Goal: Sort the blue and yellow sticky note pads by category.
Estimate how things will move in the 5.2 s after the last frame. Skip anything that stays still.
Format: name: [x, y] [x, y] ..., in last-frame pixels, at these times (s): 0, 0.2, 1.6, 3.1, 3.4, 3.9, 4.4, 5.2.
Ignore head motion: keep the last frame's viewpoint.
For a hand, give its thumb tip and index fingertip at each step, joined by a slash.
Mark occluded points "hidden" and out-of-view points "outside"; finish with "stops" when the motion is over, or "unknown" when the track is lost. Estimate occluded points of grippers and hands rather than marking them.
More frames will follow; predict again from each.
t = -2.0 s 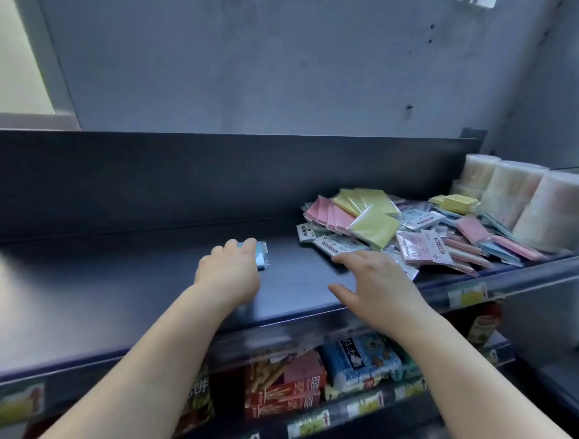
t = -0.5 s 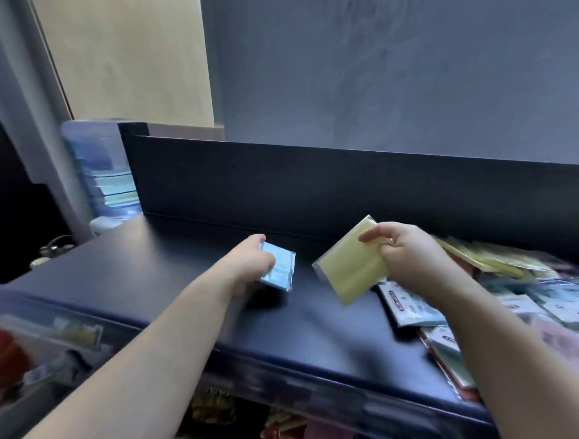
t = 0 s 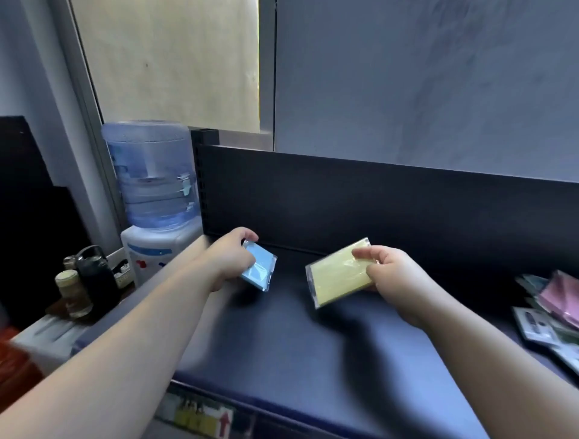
small blue sticky note pad: [258, 265] [232, 257] hidden [230, 257] stops
yellow sticky note pad: [341, 272] [306, 258] [308, 274] [308, 274] [308, 274] [308, 274] [308, 274] hidden
pink sticky note pad: outside outside outside outside [396, 289] [231, 298] [210, 304] hidden
yellow sticky note pad: outside outside outside outside [451, 254] [304, 249] [305, 269] [306, 270]
left hand: [247, 262]/[257, 243] [218, 250]/[235, 241] outside [537, 305]/[550, 302] [365, 271]/[376, 279] [213, 278]/[220, 280] [195, 283]/[191, 278] [556, 334]/[530, 327]
right hand: [376, 275]/[348, 254] [335, 267]/[320, 244] outside outside [491, 265]/[479, 255] [324, 255]/[314, 246] [335, 278]/[316, 266] outside

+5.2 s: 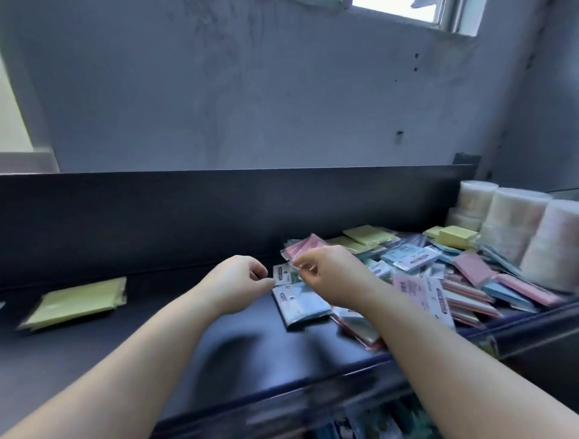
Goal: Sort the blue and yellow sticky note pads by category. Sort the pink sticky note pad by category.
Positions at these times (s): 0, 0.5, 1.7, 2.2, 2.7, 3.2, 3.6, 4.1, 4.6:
pink sticky note pad: [308, 247] [328, 268] [132, 300] outside outside outside stops
yellow sticky note pad: [369, 235] hidden [176, 259] [64, 283] [73, 302] stops
yellow sticky note pad: hidden hidden [366, 236] [366, 236] [366, 236] [366, 236] [366, 236] [365, 236] [354, 232]
left hand: [274, 278]/[266, 279] [332, 277]/[298, 258] [91, 289]/[106, 295] outside outside [156, 303]/[159, 287] [299, 268]/[286, 252] [326, 267]/[296, 257] [307, 258]/[311, 252]
right hand: [302, 267]/[290, 263] [378, 249]/[362, 243] [195, 259]/[195, 257] [85, 282]/[73, 283] [90, 317]/[78, 296] [206, 291]/[199, 280] [340, 268]/[329, 262] [387, 240]/[369, 233] [383, 237]/[370, 239]

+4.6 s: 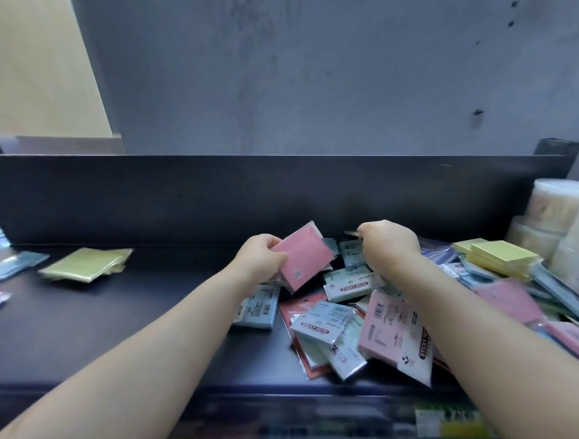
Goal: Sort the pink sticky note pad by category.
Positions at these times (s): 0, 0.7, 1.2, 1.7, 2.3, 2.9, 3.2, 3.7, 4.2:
pink sticky note pad: [302, 255] [172, 268] [1, 290] [6, 308] outside stops
yellow sticky note pad: [356, 234] [196, 231] [78, 253] [93, 261] stops
pink sticky note pad: hidden [305, 249] [305, 249] [305, 249] [305, 249] [305, 249] [300, 250] [276, 237] [136, 257]
blue sticky note pad: hidden hidden hidden hidden [308, 279] [383, 277] [411, 277] [333, 244] [139, 231]
left hand: [280, 256]/[288, 250] [132, 250]/[137, 259] outside outside [145, 278]/[154, 264] [289, 256]/[271, 233] [294, 260]/[263, 234] [258, 241]/[263, 237] [82, 261]/[93, 248]
right hand: [382, 244]/[367, 244] [202, 231]/[190, 223] [68, 252]/[60, 246] [98, 272]/[83, 265] [182, 272]/[173, 262] [394, 278]/[376, 261] [388, 294]/[406, 280] [323, 238]/[340, 238] [175, 236]/[176, 234]

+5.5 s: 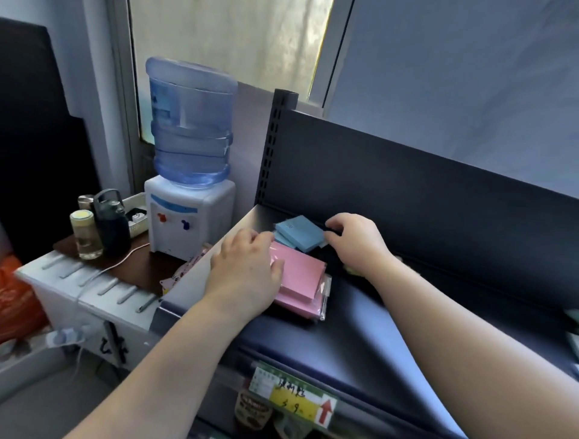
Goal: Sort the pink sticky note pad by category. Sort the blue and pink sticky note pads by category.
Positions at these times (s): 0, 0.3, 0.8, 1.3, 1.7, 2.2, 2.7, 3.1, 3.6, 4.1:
pink sticky note pad: [294, 271] [267, 261] stops
large blue sticky note pad: hidden outside outside outside outside outside outside outside outside [413, 259]
small pink sticky note pad: outside outside outside outside outside outside outside outside outside [464, 280]
left hand: [281, 251]/[273, 227] [376, 275]/[366, 248] outside outside outside outside outside outside outside [374, 260]/[396, 255]
right hand: [327, 231]/[327, 221] [400, 264]/[393, 255] outside outside outside outside outside outside outside [480, 291]/[469, 284]

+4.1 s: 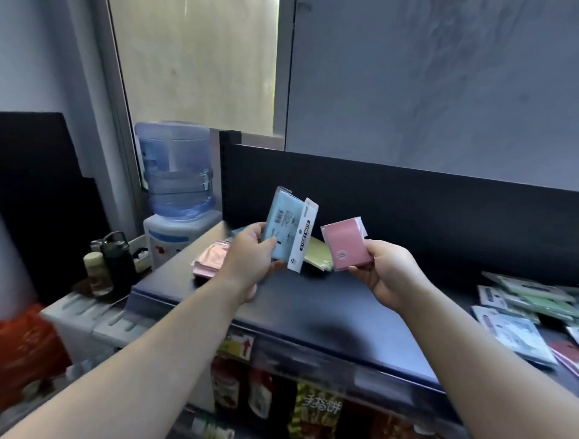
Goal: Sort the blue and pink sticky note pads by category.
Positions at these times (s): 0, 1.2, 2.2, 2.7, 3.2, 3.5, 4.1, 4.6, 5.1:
large blue sticky note pad: [289, 227] [264, 240] [258, 237] stops
small pink sticky note pad: [346, 243] [234, 255] stops
large green sticky note pad: [549, 289] [549, 289] [549, 289] [549, 289] [535, 278] [505, 250] [445, 280] [403, 297] [313, 295]
green sticky note pad: [540, 304] [540, 304] [540, 304] [540, 304] [540, 304] [522, 294] [516, 292] [505, 271] [339, 288]
left hand: [273, 236]/[282, 228] [238, 218]/[257, 214] [563, 338]/[555, 311] [551, 292]/[543, 276] [503, 274]/[516, 283] [482, 244]/[489, 243] [442, 285]/[437, 278] [391, 294]/[401, 287] [294, 268]/[293, 262]
right hand: [359, 249]/[348, 244] [270, 236]/[266, 240] outside outside outside/[572, 284] [540, 311]/[549, 312] [536, 306]/[536, 313] [551, 281]/[545, 282] [379, 297]/[369, 291]

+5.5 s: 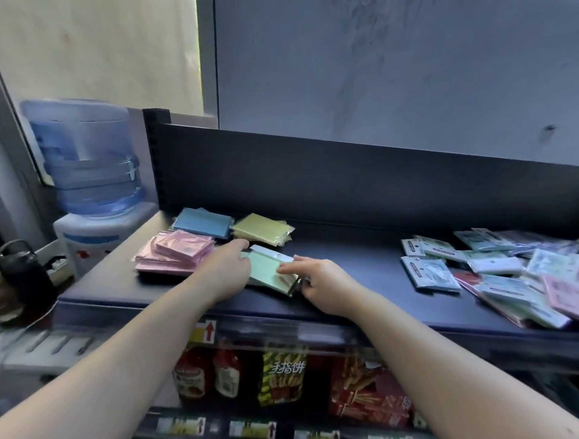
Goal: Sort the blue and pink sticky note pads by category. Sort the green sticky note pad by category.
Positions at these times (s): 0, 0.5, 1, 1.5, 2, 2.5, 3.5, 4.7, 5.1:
large green sticky note pad: [262, 279] [246, 275] stops
square green sticky note pad: [441, 249] [441, 249] [441, 249] [444, 251] [464, 221] [413, 233] [262, 264] stops
square pink sticky note pad: [563, 296] [563, 296] outside outside outside [480, 254] [243, 217] [195, 235] hidden
left hand: [241, 255]/[247, 238] [352, 258]/[350, 240] [467, 267]/[456, 243] [443, 258]/[437, 246] [457, 221]/[454, 215] [397, 242]/[395, 225] [226, 246]/[221, 241] [306, 254]/[302, 240] [440, 268]/[412, 262]
right hand: [309, 279]/[276, 270] [407, 281]/[385, 265] [556, 289]/[529, 270] outside/[554, 293] [566, 239]/[562, 236] [465, 251]/[457, 231] [258, 214]/[253, 206] [334, 247]/[337, 228] [482, 280]/[480, 267]

